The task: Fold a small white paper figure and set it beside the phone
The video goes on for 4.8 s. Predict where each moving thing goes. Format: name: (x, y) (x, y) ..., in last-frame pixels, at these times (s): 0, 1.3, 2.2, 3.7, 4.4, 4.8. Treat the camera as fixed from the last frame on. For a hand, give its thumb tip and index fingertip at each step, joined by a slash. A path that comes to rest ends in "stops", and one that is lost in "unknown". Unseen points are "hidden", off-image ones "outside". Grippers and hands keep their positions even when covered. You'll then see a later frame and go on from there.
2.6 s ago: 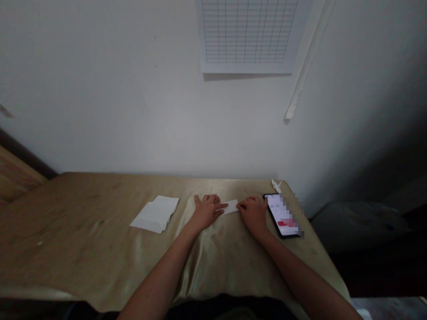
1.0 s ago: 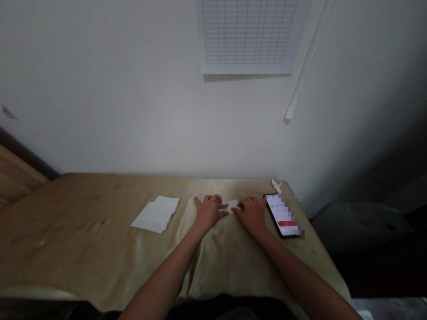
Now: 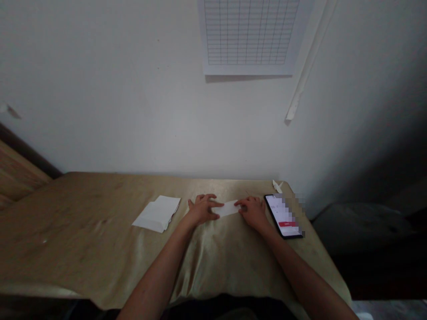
left hand: (218, 219)/(223, 207) (229, 213)/(223, 203) (216, 214)/(223, 204) (216, 214)/(222, 204) (220, 215)/(222, 204) (220, 212)/(223, 206)
right hand: (241, 210)/(236, 205) (232, 212)/(238, 203) (246, 213)/(240, 203) (246, 213)/(242, 202) (243, 213)/(239, 201) (240, 210)/(235, 206)

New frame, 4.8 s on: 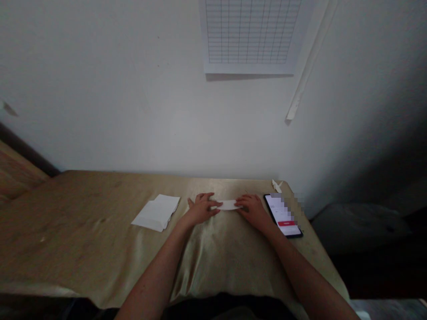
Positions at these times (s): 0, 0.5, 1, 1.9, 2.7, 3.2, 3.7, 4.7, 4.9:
left hand: (219, 212)/(222, 205) (224, 213)/(221, 204) (227, 216)/(222, 204) (226, 217)/(222, 204) (228, 215)/(222, 204) (228, 215)/(221, 204) (230, 216)/(227, 202) stops

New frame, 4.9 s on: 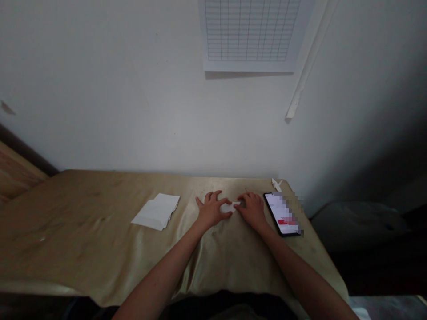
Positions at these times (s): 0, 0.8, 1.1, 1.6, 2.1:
right hand: (237, 205)/(239, 200) (243, 198)/(240, 198) (244, 197)/(240, 198) (243, 200)/(241, 198) (237, 207)/(238, 198)

